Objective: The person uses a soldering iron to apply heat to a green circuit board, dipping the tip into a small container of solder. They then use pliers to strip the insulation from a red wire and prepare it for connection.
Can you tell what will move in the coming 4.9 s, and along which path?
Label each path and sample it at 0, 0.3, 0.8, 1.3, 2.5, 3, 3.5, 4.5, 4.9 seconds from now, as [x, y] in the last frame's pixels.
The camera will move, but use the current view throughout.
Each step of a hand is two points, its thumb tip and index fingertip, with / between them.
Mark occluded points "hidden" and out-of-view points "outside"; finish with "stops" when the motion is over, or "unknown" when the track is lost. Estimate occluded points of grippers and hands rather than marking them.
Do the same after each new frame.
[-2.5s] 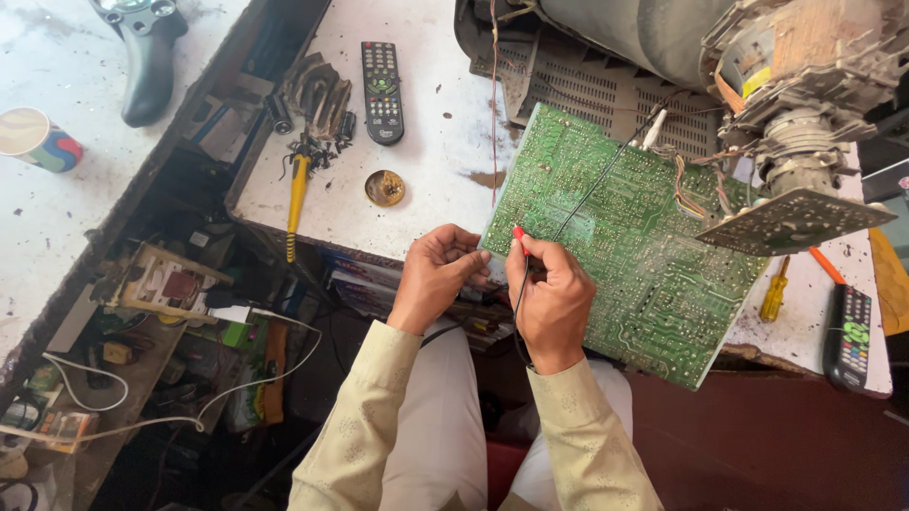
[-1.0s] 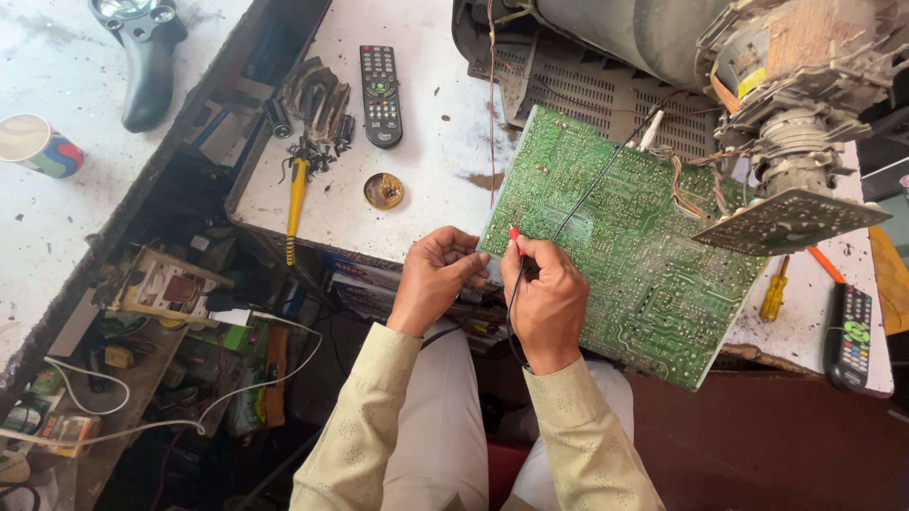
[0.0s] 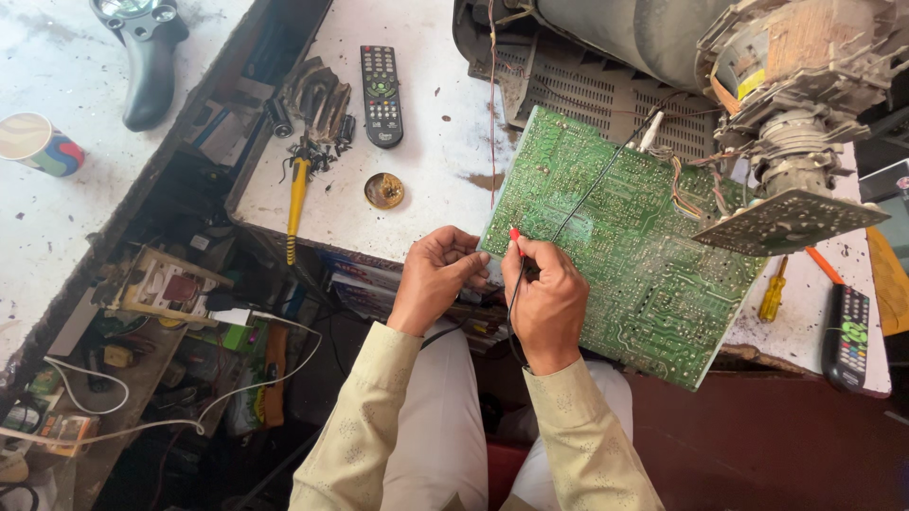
red RCA plug on black cable: [514, 234] [515, 236] [549, 241] [607, 125] [655, 116] [653, 120] [648, 133] stops
yellow-handled soldering iron: [298, 187] [298, 187] [298, 187] [298, 187] [298, 187] [298, 187] [298, 187] [378, 309] [414, 321]
left hand: [483, 255]/[480, 248] [484, 255]/[479, 248] [493, 257]/[483, 218] [598, 138]/[602, 127] [644, 109]/[627, 115] [630, 123]/[623, 125] [579, 118]/[586, 87] [394, 372]/[377, 361] [415, 391]/[400, 379]
right hand: [512, 246]/[522, 245] [512, 245]/[522, 244] [551, 253]/[555, 233] [595, 294]/[602, 282] [590, 440]/[589, 430] [558, 374]/[545, 358] [546, 370]/[532, 359] [391, 350]/[373, 319] [390, 351]/[394, 321]

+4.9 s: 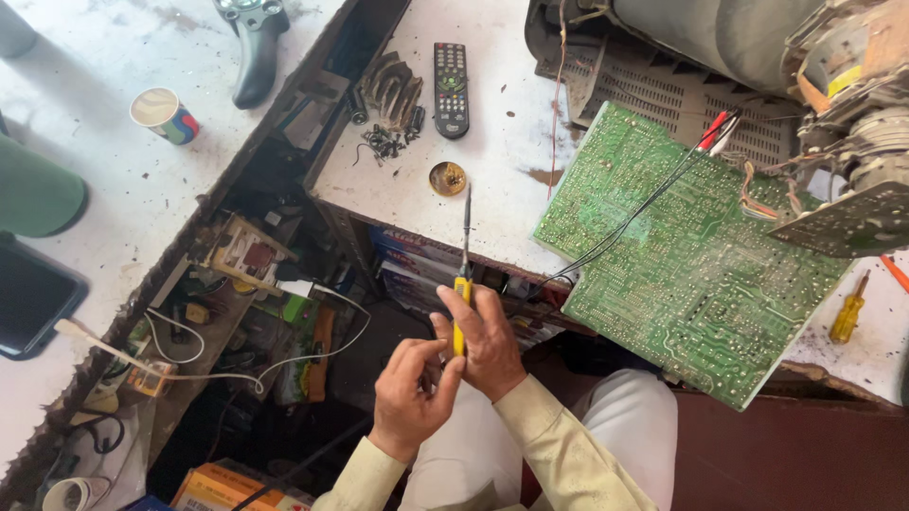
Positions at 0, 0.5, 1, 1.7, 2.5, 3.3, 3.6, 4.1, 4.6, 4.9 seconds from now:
yellow-handled soldering iron: [462, 291] [459, 299] [452, 310] [471, 333] [462, 298] [350, 156] [352, 131] [394, 223] [465, 294] [440, 274]
small white solder wire spool: hidden hidden hidden hidden hidden hidden hidden hidden [480, 339] [459, 321]
left hand: [455, 356]/[443, 343] [420, 337]/[418, 333] [395, 365]/[389, 369] [185, 121]/[153, 80] [166, 118]/[100, 100] [347, 182]/[340, 161] [354, 159]/[341, 138] [398, 262]/[383, 229] [483, 356]/[486, 340] [461, 334]/[469, 318]
right hand: [435, 317]/[444, 288] [436, 325]/[441, 288] [430, 343]/[430, 307] [447, 366]/[451, 332] [440, 335]/[449, 295] [503, 354]/[502, 337] [533, 301]/[533, 287] [542, 295]/[548, 285] [483, 363]/[507, 322] [505, 341]/[510, 297]

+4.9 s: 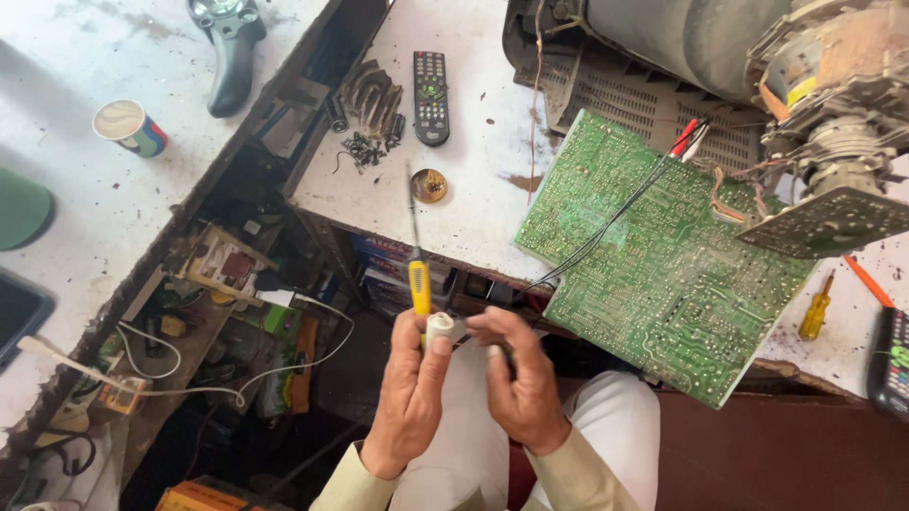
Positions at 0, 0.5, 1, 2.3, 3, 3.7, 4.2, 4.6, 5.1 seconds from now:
yellow-handled soldering iron: [419, 281] [470, 278] [515, 241] [497, 243] [644, 377] [621, 374] [613, 365] [607, 354] [601, 343]
small white solder wire spool: [439, 328] [479, 340] [406, 184] [401, 169] [510, 211] [513, 212] [508, 210] [522, 206] [521, 208]
left hand: [440, 341]/[449, 324] [478, 359]/[479, 331] [411, 179]/[407, 183] [408, 169]/[394, 159] [515, 219]/[515, 220] [514, 217]/[521, 217] [507, 219]/[512, 218] [524, 216]/[526, 212] [526, 219]/[521, 211]
right hand: [485, 346]/[489, 302] [457, 316]/[467, 278] [517, 251]/[522, 238] [495, 241]/[500, 233] [654, 388]/[660, 376] [627, 386]/[638, 375] [615, 376]/[626, 366] [609, 363]/[623, 354] [599, 353]/[615, 342]

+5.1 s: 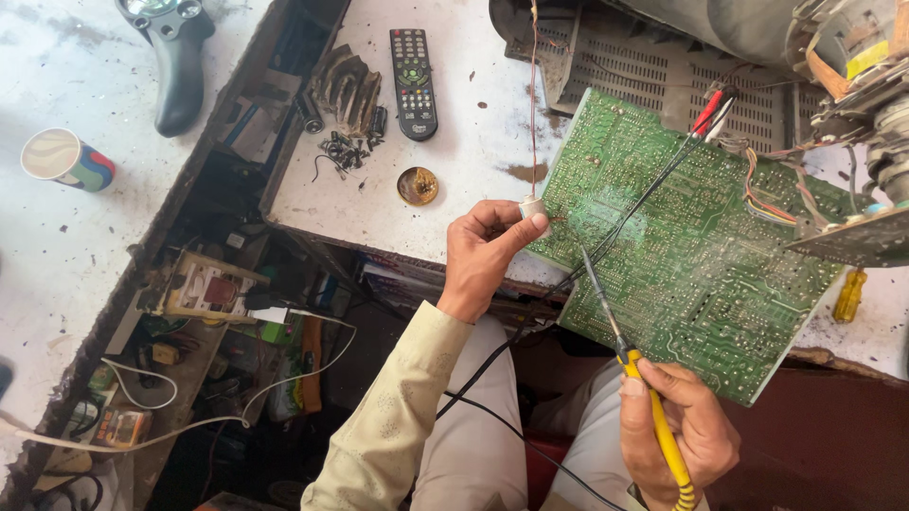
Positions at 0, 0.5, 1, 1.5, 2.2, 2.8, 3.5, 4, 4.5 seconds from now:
yellow-handled soldering iron: [633, 365] [617, 336] [610, 324] [606, 320] [640, 335] [637, 344] [609, 328] [604, 320] [607, 317]
small white solder wire spool: [531, 210] [531, 210] [531, 211] [529, 209] [517, 202] [511, 204] [521, 212] stops
left hand: [538, 224]/[530, 213] [539, 223]/[529, 214] [539, 224]/[531, 214] [536, 221]/[532, 218] [524, 216]/[509, 199] [513, 207]/[517, 204] [525, 222]/[525, 213] stops
right hand: [633, 377]/[650, 363] [615, 344]/[628, 335] [610, 328]/[617, 319] [607, 326]/[616, 318] [645, 346]/[655, 336] [643, 355]/[653, 345] [614, 336]/[621, 327] [610, 329]/[616, 319] [619, 325]/[621, 317]

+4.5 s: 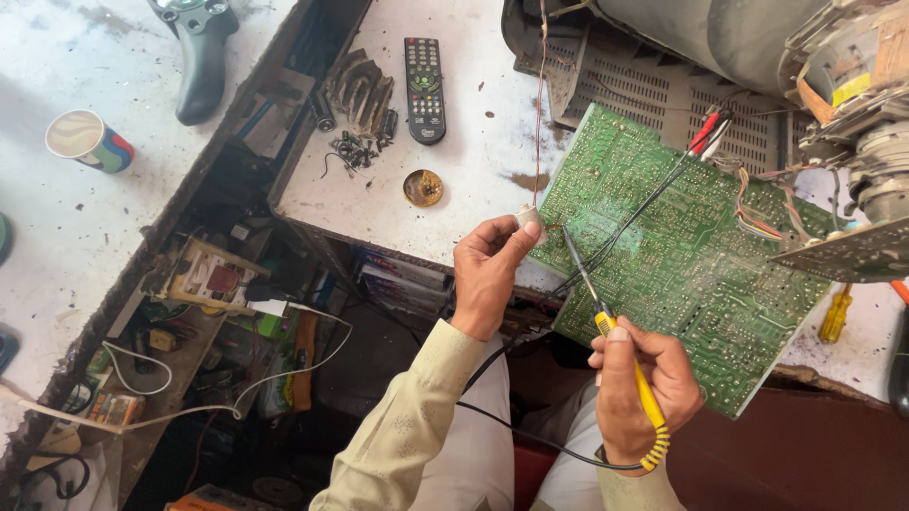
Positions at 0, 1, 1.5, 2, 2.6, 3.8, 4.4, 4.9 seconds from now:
yellow-handled soldering iron: [606, 325] [659, 368] [624, 344] [606, 332] [603, 325] [653, 357] [617, 339] [607, 325]
small white solder wire spool: [527, 219] [505, 189] [529, 222] [528, 222] [529, 223] [464, 144] [520, 219] [511, 216]
left hand: [530, 230]/[532, 222] [509, 187]/[506, 186] [533, 231]/[534, 222] [533, 230]/[531, 223] [533, 231]/[529, 223] [452, 167]/[468, 137] [521, 227]/[527, 222] [504, 221]/[517, 212]
right hand: [618, 332]/[620, 326] [673, 382]/[677, 372] [635, 355]/[640, 346] [616, 339]/[620, 330] [614, 332]/[616, 325] [675, 370]/[674, 363] [625, 348]/[633, 336] [608, 329]/[617, 315]

